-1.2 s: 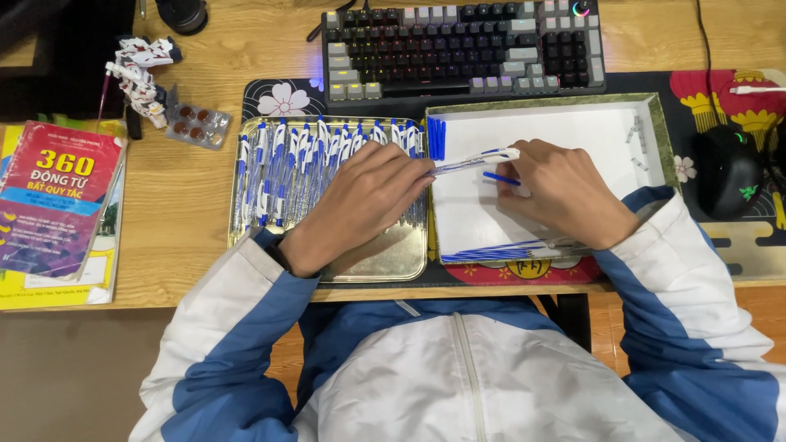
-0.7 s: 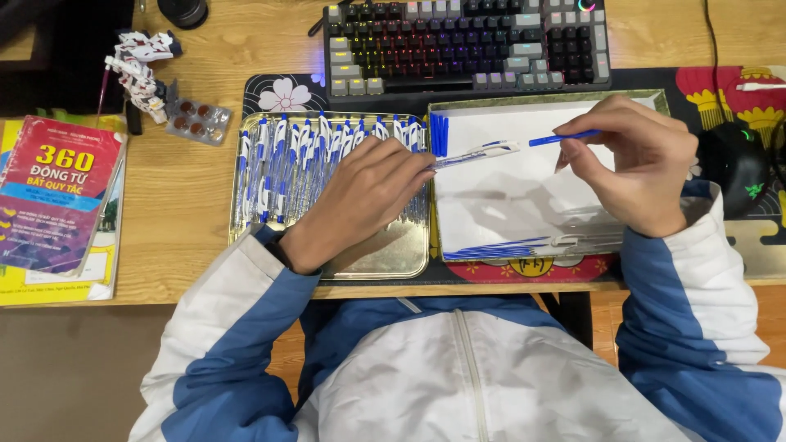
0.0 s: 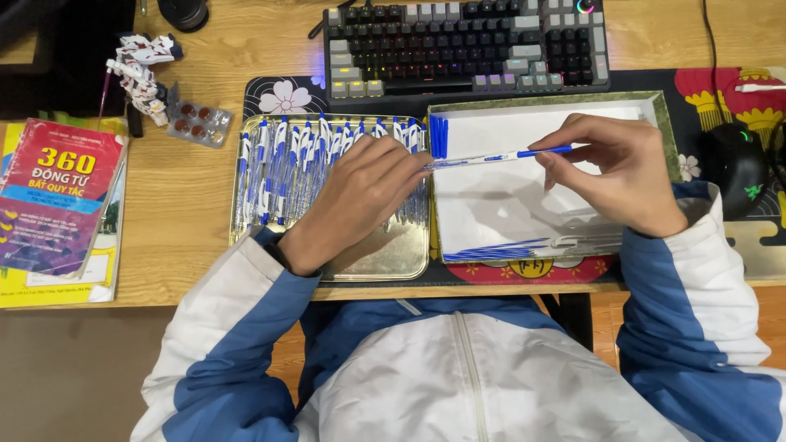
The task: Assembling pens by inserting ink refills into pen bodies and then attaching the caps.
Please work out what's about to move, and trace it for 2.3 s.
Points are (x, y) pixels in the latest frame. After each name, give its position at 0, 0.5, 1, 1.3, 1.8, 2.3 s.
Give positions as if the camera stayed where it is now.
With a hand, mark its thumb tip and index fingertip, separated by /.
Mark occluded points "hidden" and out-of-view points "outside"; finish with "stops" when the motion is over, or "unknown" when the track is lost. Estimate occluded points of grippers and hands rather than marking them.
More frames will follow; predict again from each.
clear pen body with white clip: (473, 161) (473, 168) (476, 185) (477, 191) (473, 183) (480, 187)
blue pen plunger cap: (544, 151) (539, 166) (542, 202) (528, 205) hidden hidden
left hand: (427, 173)/(431, 162) (430, 180)/(432, 163) (434, 183)/(436, 168) (434, 185)/(435, 173) (431, 182)/(432, 169) (433, 192)/(445, 183)
right hand: (536, 159)/(535, 147) (526, 178)/(525, 161) (567, 206)/(502, 186) (539, 209)/(504, 191) (519, 195)/(506, 185) (493, 194)/(485, 184)

